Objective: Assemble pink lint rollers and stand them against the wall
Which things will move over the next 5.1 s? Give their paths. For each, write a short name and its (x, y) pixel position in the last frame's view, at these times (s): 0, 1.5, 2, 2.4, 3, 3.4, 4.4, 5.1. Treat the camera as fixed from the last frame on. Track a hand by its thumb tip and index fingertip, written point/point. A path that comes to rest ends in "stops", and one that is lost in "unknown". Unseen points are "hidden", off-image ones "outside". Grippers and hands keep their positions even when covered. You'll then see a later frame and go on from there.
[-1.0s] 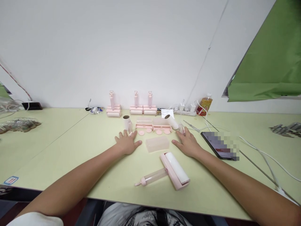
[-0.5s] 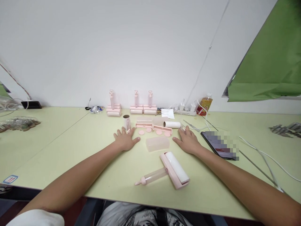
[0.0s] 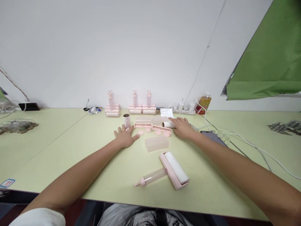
translucent roller cover: (157, 144) (157, 144) (157, 144) (157, 144) (157, 144) (157, 144) (159, 143) (152, 136)
white adhesive paper roll: (169, 125) (174, 117) stops
right hand: (175, 128)/(169, 118) (176, 117)/(179, 107) (170, 128)/(168, 130) (167, 133)/(171, 133) (174, 121)/(174, 119) (175, 131)/(176, 127) (174, 127)/(171, 124) (166, 157)/(163, 153)

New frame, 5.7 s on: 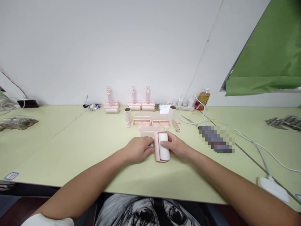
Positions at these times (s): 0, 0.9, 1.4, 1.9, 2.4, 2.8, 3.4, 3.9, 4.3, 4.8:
white adhesive paper roll: (164, 146) (160, 146) (158, 147) (161, 140) (167, 138) (163, 143) (163, 146) (162, 141) (168, 137) (172, 135)
pink roller frame: (157, 148) (159, 159) (155, 156) (156, 154) (150, 152) stops
clear roller handle tube: (151, 146) (150, 175) (146, 171) (152, 172) (152, 169) stops
pink hanging loop cap: (137, 179) (142, 198) (136, 192) (147, 196) (154, 191) stops
pink round end cap: hidden hidden hidden hidden (161, 131) (155, 142) (154, 146) (151, 138) (145, 131) (149, 140)
left hand: (154, 149)/(152, 147) (154, 147)/(150, 142) (158, 142)/(146, 139) (157, 137)/(148, 139) (147, 139)/(143, 141) (155, 147)/(159, 138) (156, 152)/(157, 146) (153, 146)/(157, 136) (148, 134)/(145, 136) (151, 142)/(149, 144)
right hand: (160, 142)/(158, 134) (153, 150)/(152, 148) (151, 146)/(150, 145) (155, 139)/(156, 137) (163, 134)/(161, 133) (160, 148)/(155, 142) (158, 152)/(153, 145) (158, 143)/(154, 138) (164, 132)/(162, 131) (170, 126)/(166, 128)

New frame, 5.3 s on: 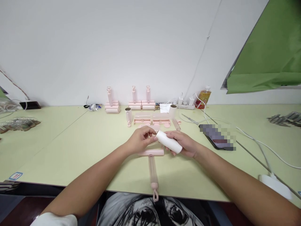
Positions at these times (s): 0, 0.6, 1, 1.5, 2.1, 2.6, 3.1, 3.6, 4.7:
white adhesive paper roll: (169, 143) (159, 131) (159, 131) (150, 122) (131, 121) (135, 128) (136, 129) (135, 125) (135, 125)
pink roller frame: (151, 153) (151, 153) (151, 153) (151, 153) (151, 153) (151, 153) (151, 153) (154, 155) (145, 145)
clear roller handle tube: (152, 169) (152, 169) (152, 169) (152, 169) (152, 169) (152, 169) (152, 169) (153, 175) (156, 145)
pink hanging loop cap: (155, 191) (155, 191) (155, 191) (155, 191) (155, 191) (155, 191) (155, 191) (156, 199) hidden
pink round end cap: hidden (171, 135) (171, 134) (169, 134) (167, 139) (168, 141) (158, 141) stops
left hand: (157, 138)/(155, 136) (149, 129)/(144, 133) (148, 129)/(145, 133) (141, 122)/(138, 127) (126, 116)/(125, 119) (134, 123)/(133, 126) (137, 124)/(139, 124) (154, 157)/(145, 156) (148, 143)/(153, 144)
right hand: (165, 135)/(161, 138) (169, 133)/(161, 128) (169, 134)/(163, 128) (170, 134)/(166, 128) (167, 141)/(162, 137) (170, 141)/(166, 136) (167, 140)/(162, 135) (166, 137)/(164, 135) (161, 157)/(163, 155)

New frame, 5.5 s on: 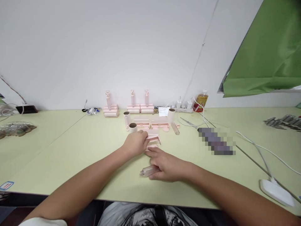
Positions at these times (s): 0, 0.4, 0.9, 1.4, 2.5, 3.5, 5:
pink roller frame: (151, 139) (155, 146) (153, 147) (151, 143) stops
clear roller handle tube: (150, 171) (152, 176) (154, 172) (159, 150) (153, 152) (139, 136) (136, 123)
pink hanging loop cap: hidden hidden hidden hidden (163, 150) (168, 140) (168, 137)
left hand: (148, 139)/(146, 141) (152, 143)/(149, 143) (146, 145)/(146, 141) (156, 151)/(159, 143) (161, 155)/(159, 150) (142, 128)/(143, 131) (140, 128)/(136, 131)
right hand: (152, 181)/(157, 174) (154, 185)/(159, 177) (154, 177)/(159, 174) (158, 158)/(163, 159) (162, 148)/(164, 147) (168, 139)/(168, 139) (168, 134)/(168, 133)

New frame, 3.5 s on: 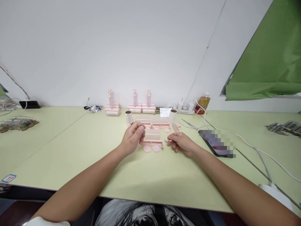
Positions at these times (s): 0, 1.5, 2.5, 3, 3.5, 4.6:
clear roller handle tube: (141, 134) (138, 121) (177, 133) stops
left hand: (143, 126)/(144, 130) (142, 127)/(138, 130) (130, 119)/(130, 121) (123, 115)/(124, 118) (118, 114)/(119, 119) (137, 129)/(134, 118)
right hand: (168, 139)/(169, 140) (169, 134)/(169, 133) (174, 131)/(180, 133) (171, 133)/(176, 134) (185, 122)/(186, 124) (159, 155)/(152, 154)

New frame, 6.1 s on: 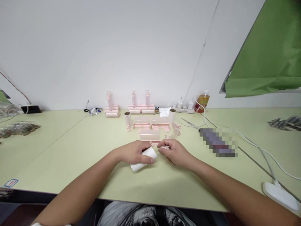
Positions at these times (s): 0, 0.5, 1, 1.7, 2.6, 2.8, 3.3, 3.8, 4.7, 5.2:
white adhesive paper roll: (143, 160) (151, 163) (154, 162) (154, 161) (141, 153) (132, 138) (140, 134) (139, 133) (153, 140) (153, 140)
pink round end cap: (146, 150) (146, 150) (146, 150) (146, 150) (146, 150) (146, 150) (152, 155) (157, 160) (164, 139) (165, 139)
pink round end cap: (164, 148) (164, 146) (162, 145) (161, 146) (146, 137) hidden hidden hidden hidden hidden
left hand: (153, 163)/(152, 158) (162, 164)/(159, 160) (164, 158)/(162, 156) (163, 157)/(163, 155) (151, 141)/(150, 138) (138, 124)/(138, 127) (135, 124)/(135, 125) (135, 124)/(134, 126) (148, 135)/(142, 137) (148, 136)/(143, 137)
right hand: (160, 151)/(157, 150) (165, 143)/(159, 139) (165, 148)/(157, 138) (164, 150)/(153, 138) (160, 152)/(153, 139) (151, 161)/(145, 152) (154, 163)/(152, 164) (160, 165)/(159, 163) (164, 141)/(167, 141) (164, 143)/(166, 138)

